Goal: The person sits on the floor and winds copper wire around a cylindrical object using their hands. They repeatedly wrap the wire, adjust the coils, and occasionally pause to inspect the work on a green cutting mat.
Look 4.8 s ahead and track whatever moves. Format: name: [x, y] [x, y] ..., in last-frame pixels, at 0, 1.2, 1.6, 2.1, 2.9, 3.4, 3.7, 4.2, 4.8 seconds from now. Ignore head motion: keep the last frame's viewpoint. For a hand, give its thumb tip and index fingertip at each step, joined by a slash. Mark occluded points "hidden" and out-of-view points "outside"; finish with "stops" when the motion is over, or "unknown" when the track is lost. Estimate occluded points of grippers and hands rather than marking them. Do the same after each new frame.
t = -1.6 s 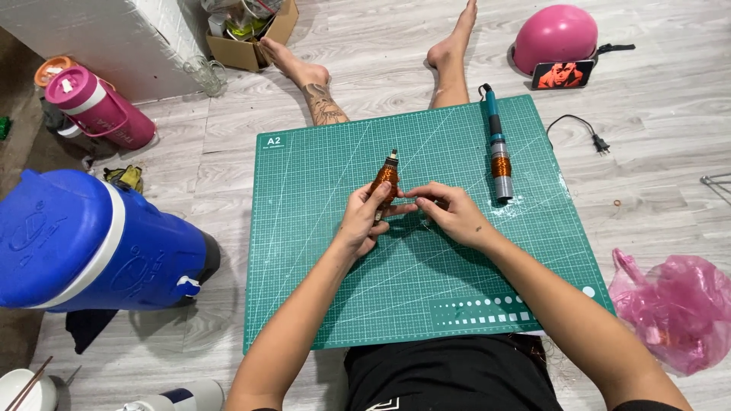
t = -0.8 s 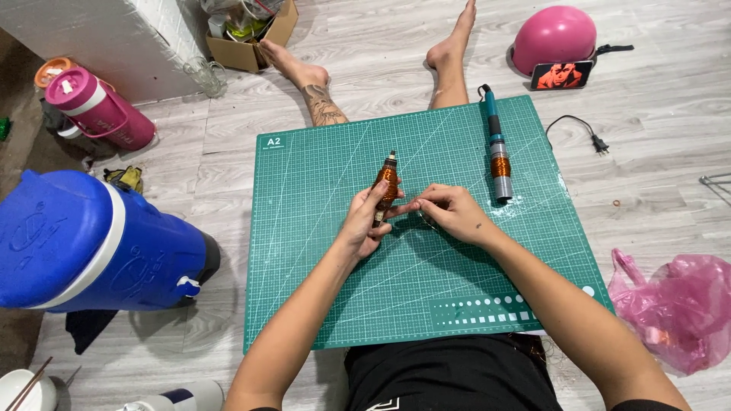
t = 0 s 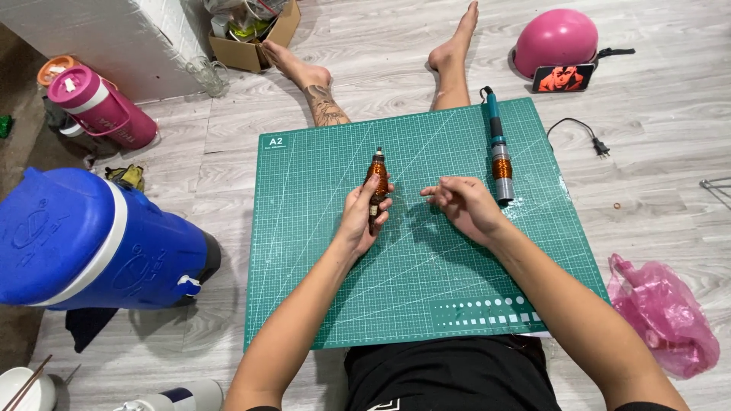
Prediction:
cylindrical core wound with copper wire: [376, 183] [378, 184] [382, 184] [377, 181] [343, 171] [338, 167] [346, 172] [345, 170] [407, 195]
left hand: [377, 175]/[388, 175] [385, 176]/[389, 184] [390, 179]/[393, 187] [383, 178]/[388, 188] [351, 166]/[355, 177] [345, 162]/[348, 175] [355, 167]/[357, 177] [351, 168]/[355, 177] [415, 204]/[418, 201]
right hand: [443, 177]/[452, 199] [447, 184]/[435, 156] [458, 170]/[443, 186] [435, 195]/[445, 185] [437, 217]/[429, 215] [451, 223]/[441, 224] [492, 246]/[480, 245] [632, 297]/[622, 285] [516, 256]/[510, 216]

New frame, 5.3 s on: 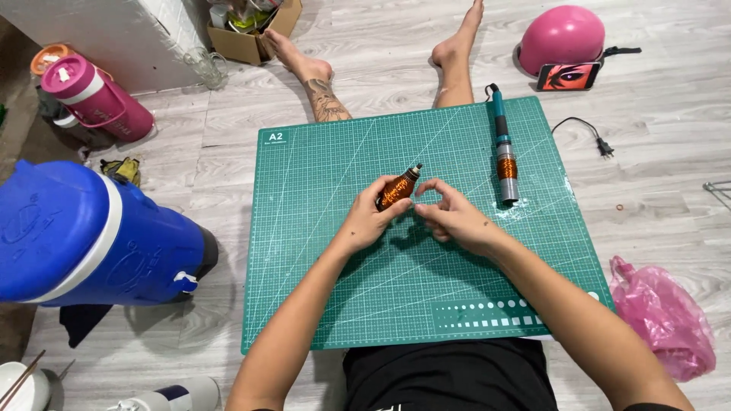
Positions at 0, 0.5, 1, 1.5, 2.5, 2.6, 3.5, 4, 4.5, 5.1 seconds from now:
cylindrical core wound with copper wire: [396, 191] [401, 211] [417, 253] [395, 202] [417, 234] [410, 214] [422, 240] [459, 265] [494, 231] [517, 218]
left hand: [411, 204]/[404, 183] [407, 236]/[398, 204] [409, 273]/[408, 240] [399, 221]/[383, 195] [412, 238]/[408, 225] [405, 220]/[400, 207] [410, 241]/[418, 228] [449, 271]/[453, 251] [489, 233]/[493, 240] [528, 228]/[524, 229]
right hand: [418, 205]/[416, 190] [415, 218]/[424, 223] [422, 216]/[421, 214] [416, 225]/[414, 223] [424, 224]/[423, 223] [423, 226]/[423, 223] [440, 243]/[434, 243] [469, 253]/[476, 260] [511, 249]/[520, 255] [621, 249]/[622, 241]

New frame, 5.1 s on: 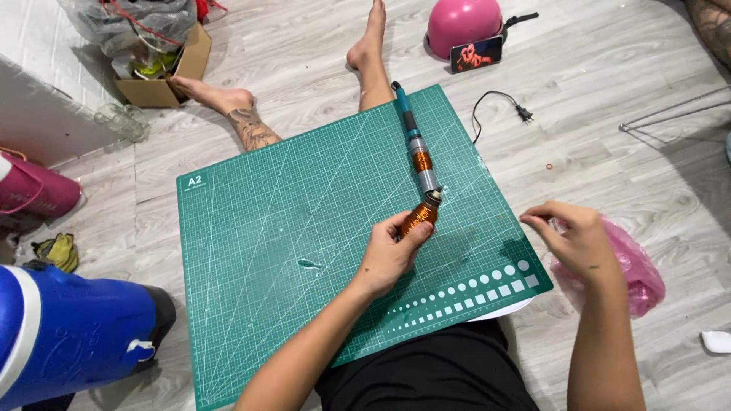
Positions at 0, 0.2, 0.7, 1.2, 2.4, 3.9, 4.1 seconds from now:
cylindrical core wound with copper wire: [420, 218] [380, 206] [306, 232] [291, 233] [336, 264] [304, 226] [304, 221]
left hand: [430, 226]/[432, 227] [387, 216]/[393, 220] [317, 242]/[322, 227] [300, 239]/[306, 229] [329, 268]/[320, 241] [315, 243]/[310, 223] [313, 237]/[304, 212]
right hand: [525, 222]/[524, 215] [518, 240]/[514, 231] [357, 272]/[357, 227] [316, 268]/[324, 246] [324, 246]/[326, 249] [324, 231]/[312, 225] [324, 226]/[315, 225]

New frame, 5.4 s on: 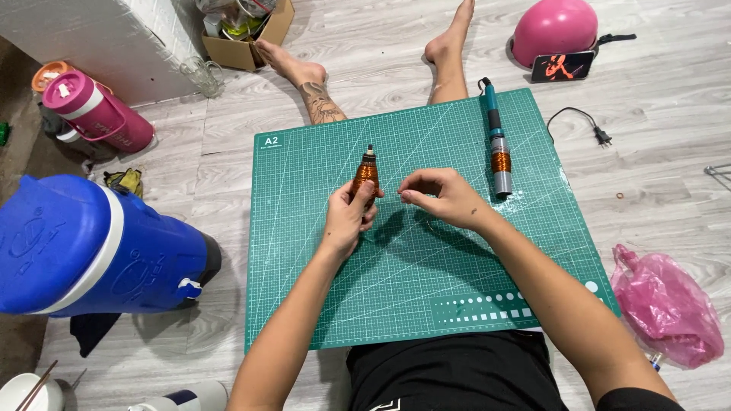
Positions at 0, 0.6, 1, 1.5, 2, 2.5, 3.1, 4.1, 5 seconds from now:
cylindrical core wound with copper wire: [365, 178] [376, 189] [376, 192] [377, 195] [373, 197] [372, 197] [362, 192] [344, 186] [303, 174]
left hand: [370, 177]/[376, 187] [390, 193]/[385, 196] [392, 198]/[390, 196] [393, 201]/[391, 194] [394, 204]/[389, 194] [394, 202]/[385, 194] [384, 194]/[376, 187] [365, 186]/[358, 179] [324, 178]/[314, 167]
right hand: [405, 195]/[398, 192] [401, 195]/[397, 195] [402, 201]/[399, 202] [402, 205]/[399, 206] [403, 207]/[403, 206] [397, 210]/[407, 213] [402, 201]/[414, 208] [451, 216]/[433, 189] outside/[725, 284]

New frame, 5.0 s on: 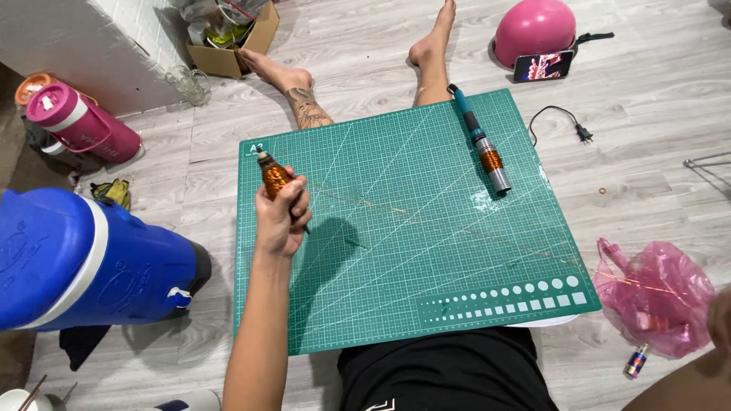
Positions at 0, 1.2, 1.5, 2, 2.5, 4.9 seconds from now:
cylindrical core wound with copper wire: [278, 182] [307, 194] [322, 201] [327, 204] [312, 198] hidden
left hand: [299, 185]/[289, 174] [329, 205]/[325, 187] [344, 204]/[338, 193] [350, 207]/[342, 195] [334, 201]/[326, 190] unknown
right hand: [720, 299]/[706, 272] [494, 251]/[478, 231] [385, 254]/[381, 233] [371, 253]/[358, 252] [398, 220]/[392, 221] unknown

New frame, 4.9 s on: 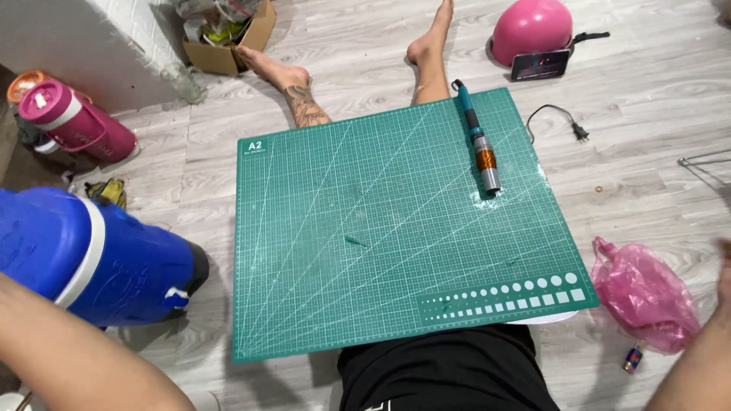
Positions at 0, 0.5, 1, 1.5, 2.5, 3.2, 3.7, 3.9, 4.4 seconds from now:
cylindrical core wound with copper wire: hidden hidden [138, 217] [386, 199] [383, 202] [382, 213] [393, 212] [376, 190] [395, 224]

